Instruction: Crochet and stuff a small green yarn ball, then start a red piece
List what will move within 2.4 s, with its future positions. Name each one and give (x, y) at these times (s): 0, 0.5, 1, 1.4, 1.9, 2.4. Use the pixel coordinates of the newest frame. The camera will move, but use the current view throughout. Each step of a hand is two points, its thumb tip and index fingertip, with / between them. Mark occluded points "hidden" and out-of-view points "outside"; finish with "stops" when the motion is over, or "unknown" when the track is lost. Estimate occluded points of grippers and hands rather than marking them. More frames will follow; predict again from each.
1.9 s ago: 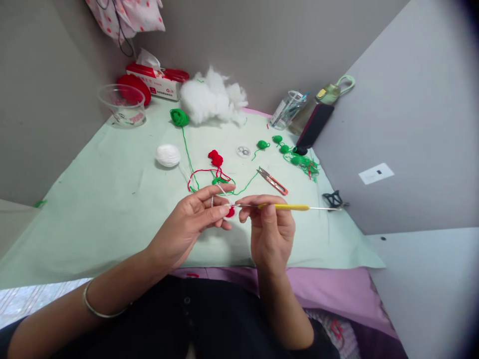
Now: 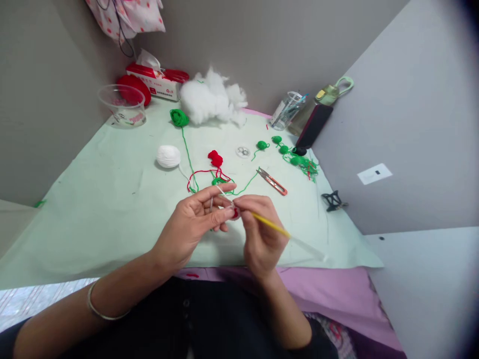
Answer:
yellow-handled crochet hook: (271, 224) (283, 221) (284, 227) (285, 206) (277, 209) (273, 216)
right hand: (242, 212)/(234, 204) (252, 209)/(245, 203) (255, 213)/(246, 206) (268, 202)/(257, 203) (253, 203)/(243, 200) (242, 210)/(234, 202)

